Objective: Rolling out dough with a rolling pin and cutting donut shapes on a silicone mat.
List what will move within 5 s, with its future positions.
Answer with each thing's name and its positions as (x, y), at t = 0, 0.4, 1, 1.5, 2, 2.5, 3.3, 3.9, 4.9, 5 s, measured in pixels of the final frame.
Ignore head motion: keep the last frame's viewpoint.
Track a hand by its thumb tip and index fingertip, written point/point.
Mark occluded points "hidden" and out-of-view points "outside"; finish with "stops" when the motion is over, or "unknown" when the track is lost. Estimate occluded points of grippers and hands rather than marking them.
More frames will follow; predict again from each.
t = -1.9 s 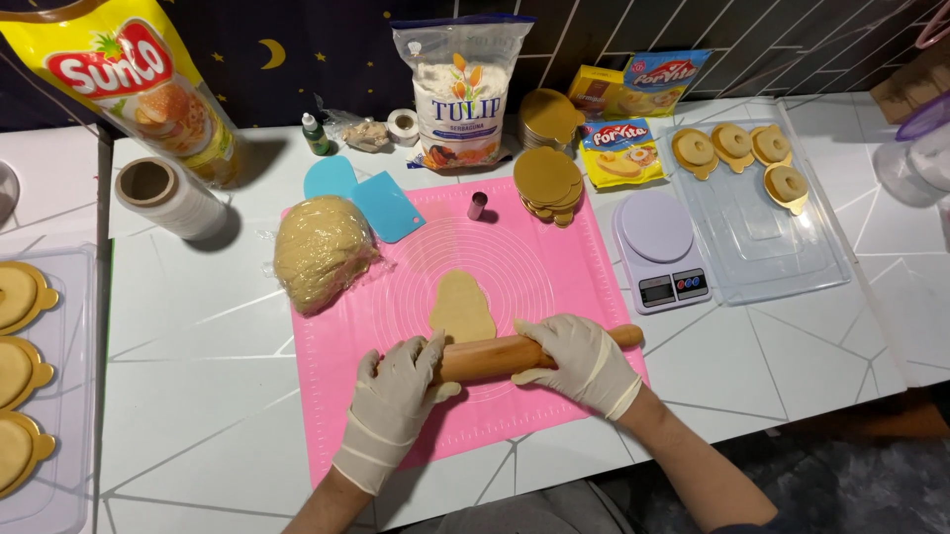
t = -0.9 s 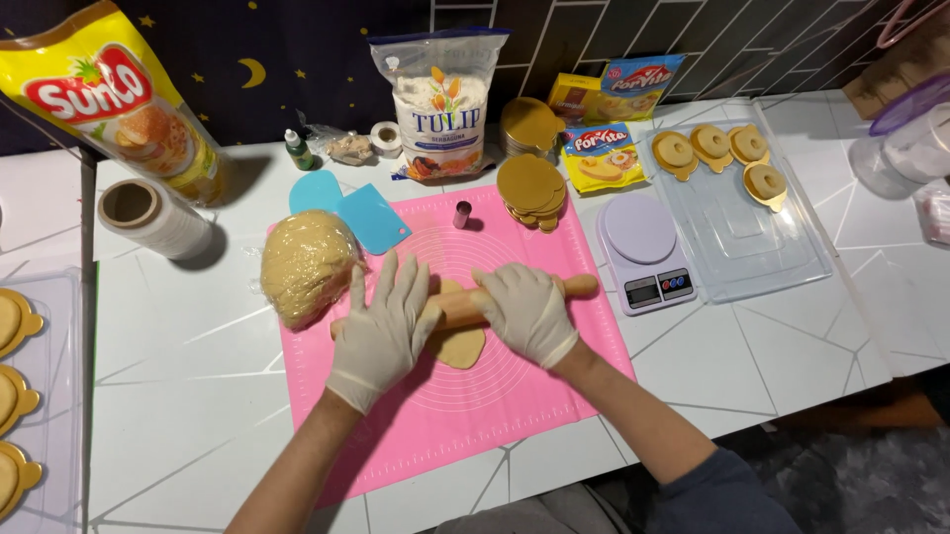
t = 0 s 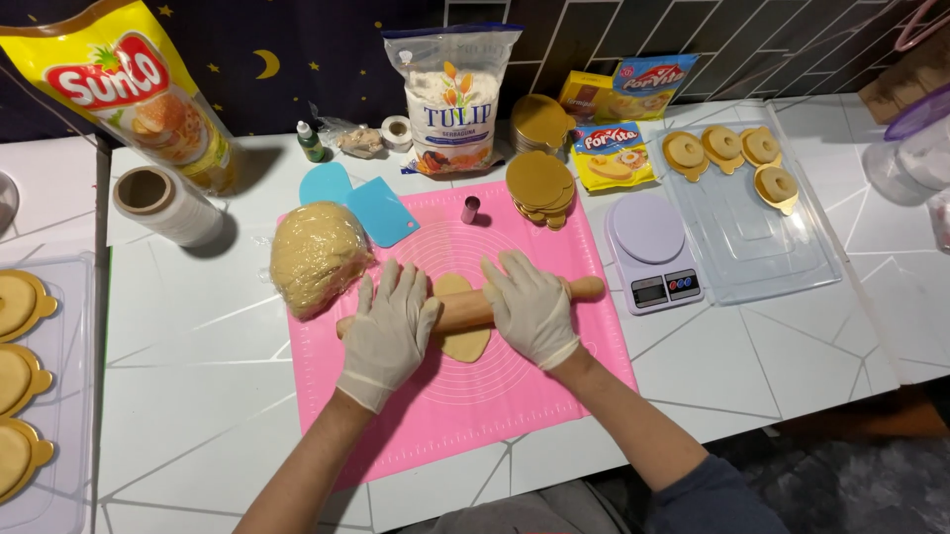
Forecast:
wooden rolling pin: (471, 309) (471, 315) (477, 345) (482, 365) (484, 360) (348, 243) (253, 239) (256, 246) (249, 250) (249, 250)
left hand: (436, 306)/(422, 272) (435, 316)/(421, 285) (433, 353)/(424, 315) (444, 383)/(429, 350) (480, 396)/(446, 328) (357, 287)/(310, 244) (279, 255)/(235, 257) (287, 257)/(249, 231) (410, 298)/(414, 270) (411, 298)/(415, 269)
right hand: (487, 287)/(484, 264) (487, 297)/(486, 274) (494, 327)/(506, 325) (496, 379)/(505, 340) (493, 368)/(490, 337) (479, 339)/(461, 327) (479, 318)/(465, 299) (492, 301)/(483, 286) (446, 288)/(450, 276) (447, 290)/(450, 278)

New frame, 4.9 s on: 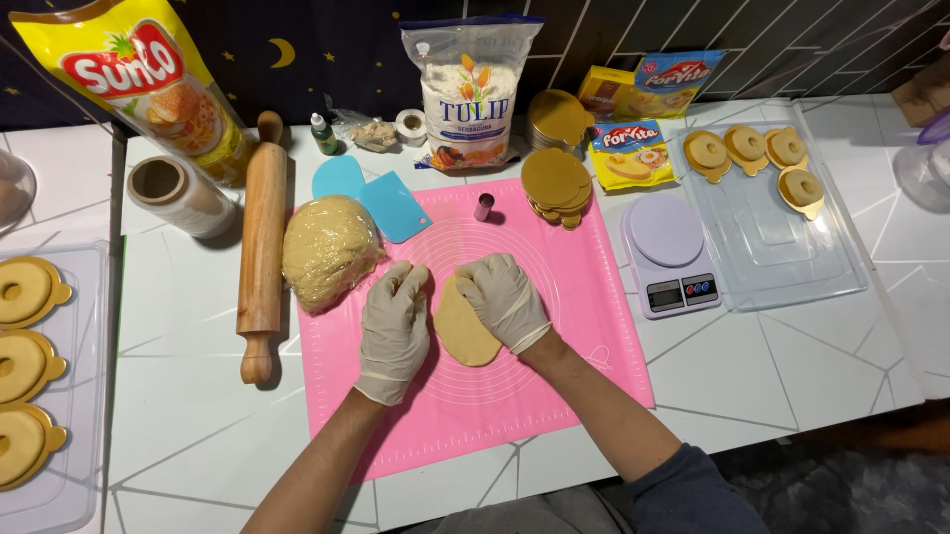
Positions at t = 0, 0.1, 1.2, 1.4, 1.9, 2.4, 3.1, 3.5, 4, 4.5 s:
small piece of dough: (463, 322) (463, 322) (467, 334) (482, 307) (503, 257) (476, 277) (443, 257) (443, 245) (454, 265) (475, 269)
left hand: (421, 294)/(425, 266) (422, 294)/(427, 265) (450, 303)/(464, 312) (482, 300)/(481, 313) (486, 272)/(487, 273) (475, 250)/(488, 265) (443, 212)/(451, 242) (415, 211)/(438, 236) (431, 236)/(449, 272) (450, 254)/(453, 273)
right hand: (458, 285)/(461, 273) (458, 287)/(462, 275) (451, 293)/(453, 276) (463, 246)/(470, 220) (494, 214)/(496, 191) (485, 239)/(482, 239) (511, 310)/(498, 312) outside (525, 269)/(484, 257) (506, 211)/(499, 229)

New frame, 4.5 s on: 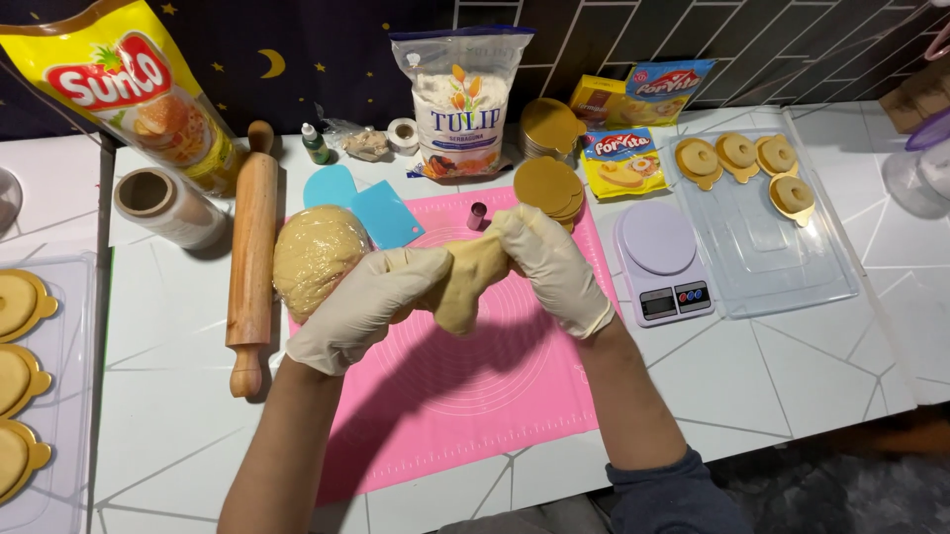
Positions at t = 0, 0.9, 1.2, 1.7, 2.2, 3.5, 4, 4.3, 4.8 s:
small piece of dough: (468, 279) (457, 286) (442, 263) (528, 261) (510, 279) (490, 253) (485, 266) (458, 259) (475, 271)
left hand: (443, 263)/(447, 283) (457, 263)/(458, 258) (438, 236)/(446, 228) (471, 278)/(447, 232) (495, 311)/(492, 293) (449, 234)/(435, 227) (462, 283)/(460, 269) (459, 283)/(431, 274) (450, 279)/(449, 276)
right hand: (499, 220)/(492, 238) (445, 238)/(431, 235) (452, 266)/(448, 225) (518, 234)/(514, 217) (499, 245)/(496, 209) (484, 285)/(480, 243) (503, 282)/(491, 228) (532, 262)/(532, 231) (487, 290)/(460, 250)

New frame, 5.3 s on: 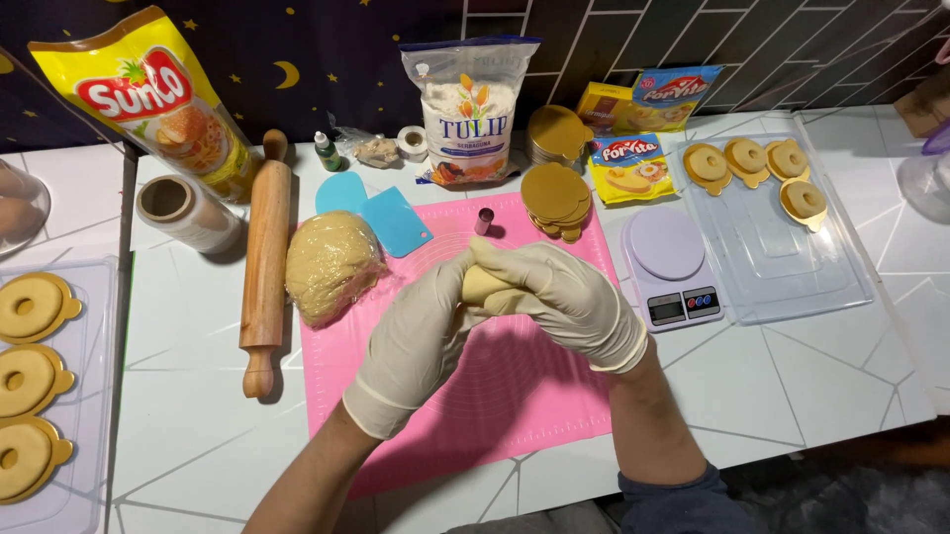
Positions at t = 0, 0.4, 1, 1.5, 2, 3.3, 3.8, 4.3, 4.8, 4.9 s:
small piece of dough: (484, 283) (456, 265) (406, 259) (465, 280) (448, 269) (423, 309) (446, 333) (451, 331) (479, 340) (505, 319)
left hand: (489, 300)/(496, 269) (464, 276)/(449, 227) (448, 255)/(417, 209) (492, 297)/(444, 203) (479, 282)/(431, 212) (363, 270)/(399, 203) (388, 286)/(391, 219) (433, 312)/(420, 223) (375, 341)/(387, 246) (446, 382)/(462, 275)
right hand: (489, 301)/(480, 246) (452, 291)/(441, 250) (441, 294)/(462, 230) (467, 273)/(475, 243) (463, 267)/(467, 248) (420, 347)/(395, 286) (487, 376)/(441, 278) (493, 391)/(468, 287) (493, 381)/(450, 287) (524, 295)/(495, 213)

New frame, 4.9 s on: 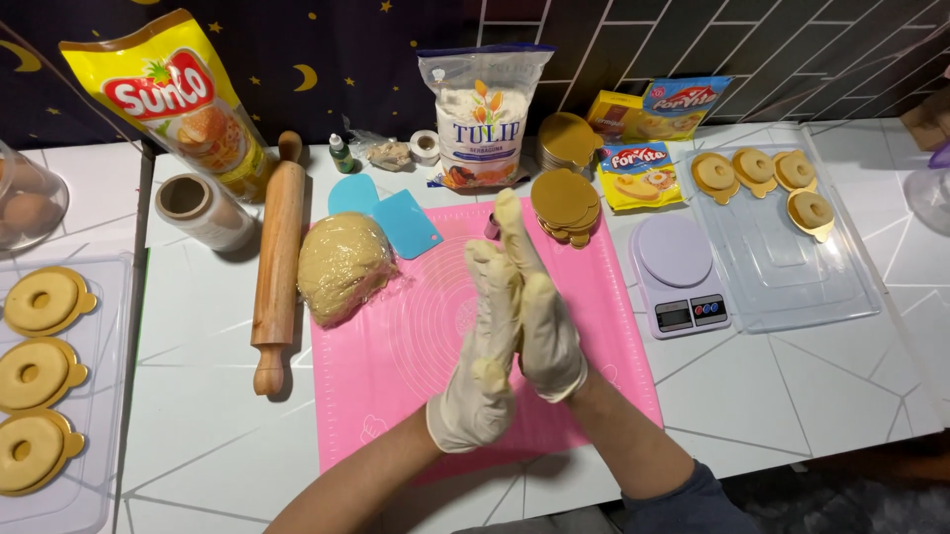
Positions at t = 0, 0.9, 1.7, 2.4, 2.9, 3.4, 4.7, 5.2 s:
small piece of dough: (518, 319) (516, 326) (470, 336) (505, 307) (467, 314) (466, 322) (452, 314) (492, 315)
left hand: (460, 380)/(475, 276) (487, 368)/(483, 273) (445, 236)/(443, 217) (473, 364)/(482, 255) (482, 356)/(469, 256) (476, 357)/(468, 253) (425, 287)/(406, 219) (457, 302)/(459, 293)
right hand: (538, 296)/(508, 216) (529, 333)/(495, 238) (482, 394)/(441, 307) (508, 286)/(478, 229) (482, 315)/(452, 239) (479, 336)/(451, 250) (437, 314)/(432, 285) (479, 340)/(483, 295)

